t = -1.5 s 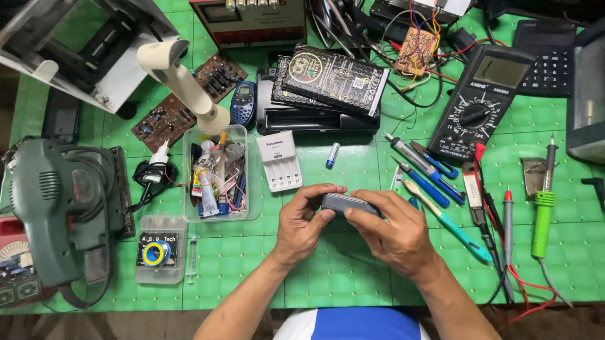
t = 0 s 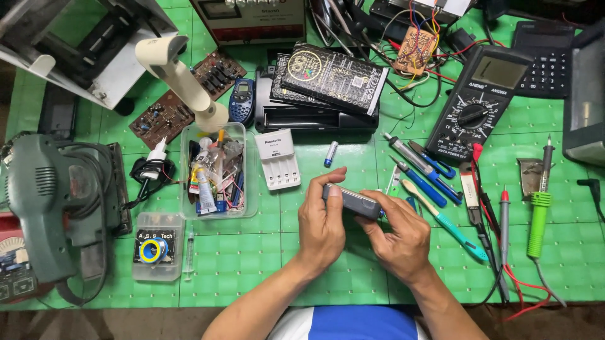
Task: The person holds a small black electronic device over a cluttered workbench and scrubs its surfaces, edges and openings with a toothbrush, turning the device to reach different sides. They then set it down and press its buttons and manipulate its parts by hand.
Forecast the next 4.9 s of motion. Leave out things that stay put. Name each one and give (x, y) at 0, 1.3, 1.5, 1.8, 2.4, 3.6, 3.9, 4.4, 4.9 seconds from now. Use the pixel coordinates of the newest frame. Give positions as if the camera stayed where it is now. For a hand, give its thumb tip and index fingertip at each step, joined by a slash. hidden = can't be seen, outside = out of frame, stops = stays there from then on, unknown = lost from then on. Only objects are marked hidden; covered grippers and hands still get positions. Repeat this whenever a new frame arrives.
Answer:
small black cassette player: (352, 201) (361, 202) (360, 202) (360, 202) (353, 200) (364, 197) (365, 200) (338, 237) (349, 224)
left hand: (333, 189)/(342, 179) (332, 197)/(342, 175) (337, 200)/(342, 174) (334, 199)/(343, 173) (377, 216)/(340, 175) (334, 180)/(354, 167) (371, 218)/(357, 171) (323, 253)/(368, 186) (347, 255)/(363, 175)
right hand: (358, 213)/(364, 195) (367, 213)/(376, 192) (365, 215)/(374, 192) (366, 214)/(375, 193) (365, 210)/(369, 193) (364, 209)/(376, 194) (369, 212)/(379, 192) (352, 215)/(337, 206) (362, 196)/(362, 178)

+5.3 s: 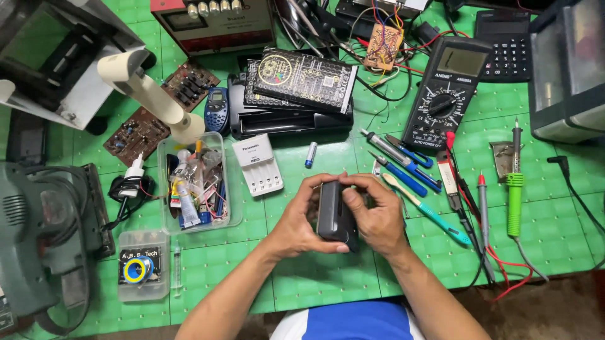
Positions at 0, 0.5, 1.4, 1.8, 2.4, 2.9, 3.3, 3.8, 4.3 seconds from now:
small black cassette player: (335, 213) (321, 204) (322, 199) (322, 199) (323, 198) (319, 199) (309, 197) (308, 199) (315, 201)
green utility knife: hidden hidden (364, 176) (365, 183) (378, 182) (387, 183) (381, 184) (387, 182) (328, 213)
white cotton swab: (373, 167) (373, 167) (360, 179) (355, 184) (335, 190) stops
left hand: (345, 253)/(332, 175) (340, 231)/(317, 167) (340, 227)/(317, 164) (340, 228)/(318, 165) (340, 229)/(318, 162) (335, 228)/(315, 158) (333, 221)/(308, 157) (329, 220)/(311, 163) (331, 224)/(317, 160)
right hand: (345, 189)/(342, 180) (368, 197)/(383, 185) (375, 197)/(377, 183) (381, 197)/(377, 183) (387, 194)/(379, 175) (393, 196)/(385, 168) (394, 193)/(375, 171) (391, 183)/(382, 179) (336, 210)/(333, 218)

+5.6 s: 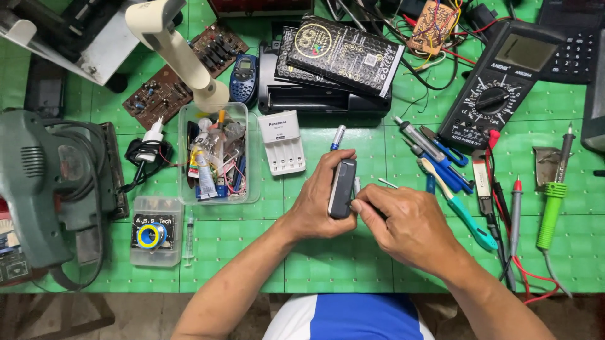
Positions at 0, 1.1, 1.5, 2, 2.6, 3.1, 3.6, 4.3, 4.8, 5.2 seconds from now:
green utility knife: hidden hidden hidden hidden hidden hidden hidden (376, 188) (387, 189) (398, 190)
right hand: (359, 202)/(362, 211) (360, 202)/(362, 213) (359, 204)/(360, 213) (359, 205)/(359, 214) (359, 206)/(361, 217) (357, 205)/(359, 216) (357, 205)/(360, 218) (371, 188)/(366, 198) (369, 245)/(374, 197) (346, 268)/(331, 217)

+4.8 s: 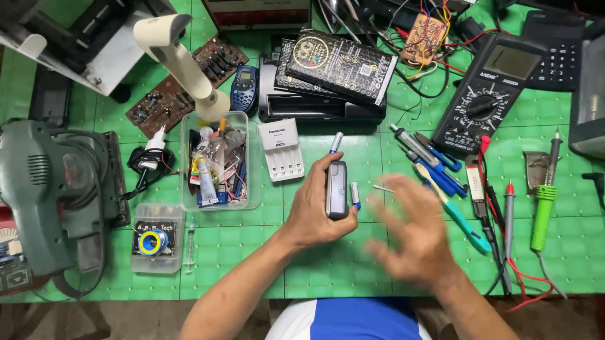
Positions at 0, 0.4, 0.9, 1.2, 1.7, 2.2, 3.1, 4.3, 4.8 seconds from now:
small black cassette player: (337, 190) (340, 197) (332, 190) (333, 192) (335, 193) (337, 200) (339, 201) (331, 198) (324, 200)
cream and teal toothbrush: (451, 207) (451, 207) (449, 208) (417, 215) (395, 231) (407, 199) (403, 212) (387, 189) (398, 194)
green utility knife: (382, 192) (392, 192) (407, 193) stops
left hand: (353, 211)/(341, 156) (352, 216)/(347, 164) (348, 209)/(336, 147) (343, 214)/(340, 150) (350, 212)/(342, 153) (347, 220)/(348, 158) (348, 222)/(350, 158) (301, 168)/(338, 145) (299, 158)/(337, 156)
right hand: (366, 246)/(370, 199) (344, 270)/(329, 220) (446, 214)/(458, 209) (420, 227)/(406, 202) (405, 240)/(377, 224) (413, 210)/(393, 192) (409, 221)/(387, 203) (389, 199)/(384, 181) (400, 201)/(395, 185)

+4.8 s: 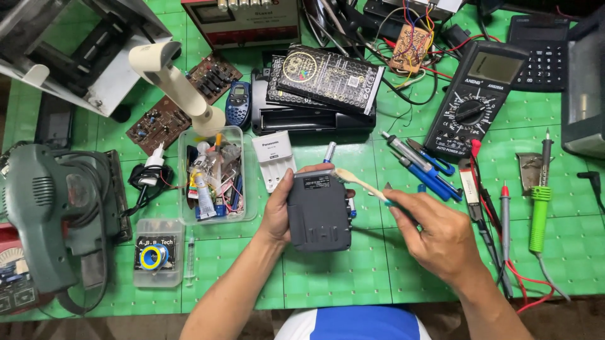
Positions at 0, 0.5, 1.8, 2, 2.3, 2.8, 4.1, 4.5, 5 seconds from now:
small black cassette player: (319, 211) (316, 211) (313, 210) (313, 212) (306, 225) (305, 222) (308, 206) stops
cream and teal toothbrush: (389, 202) (395, 196) (387, 242) (384, 250) (391, 221) (382, 226) (393, 228) (374, 252) (377, 247)
left hand: (292, 170)/(330, 167) (300, 174)/(321, 164) (305, 172)/(318, 170) (306, 174)/(319, 174) (304, 179)/(320, 181) (302, 177)/(318, 178) (302, 169)/(317, 168) stops
right hand: (393, 209)/(387, 193) (401, 201)/(394, 190) (396, 250)/(381, 237) (393, 259)/(378, 245) (397, 228)/(389, 214) (388, 234)/(378, 220) (398, 237)/(390, 219) (383, 261)/(368, 242) (384, 255)/(371, 243)

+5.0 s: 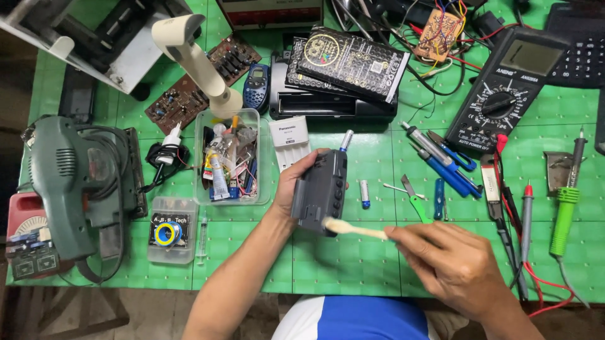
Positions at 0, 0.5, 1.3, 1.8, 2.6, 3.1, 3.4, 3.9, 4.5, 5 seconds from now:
small black cassette player: (320, 192) (337, 187) (320, 179) (315, 170) (305, 167) (317, 173) (313, 171) (318, 172) (314, 171) (308, 172)
cream and teal toothbrush: (392, 237) (398, 237) (385, 248) (340, 240) (350, 271) (338, 244) (350, 255) (344, 242) (357, 256) (377, 233)
left hand: (316, 154)/(330, 154) (315, 152)/(320, 154) (285, 150)/(297, 144) (275, 149)/(287, 143) (264, 145)/(276, 138) (278, 148)/(293, 143) (273, 148)/(286, 143) (278, 149)/(290, 144) (276, 147)/(288, 142) (282, 145)/(304, 145)
right hand: (399, 245)/(387, 233) (405, 248)/(392, 229) (396, 275)/(388, 238) (355, 263)/(337, 236) (370, 293)/(350, 267) (356, 268)/(335, 243) (373, 280)/(347, 252) (362, 269)/(342, 239) (372, 283)/(354, 254) (390, 248)/(378, 232)

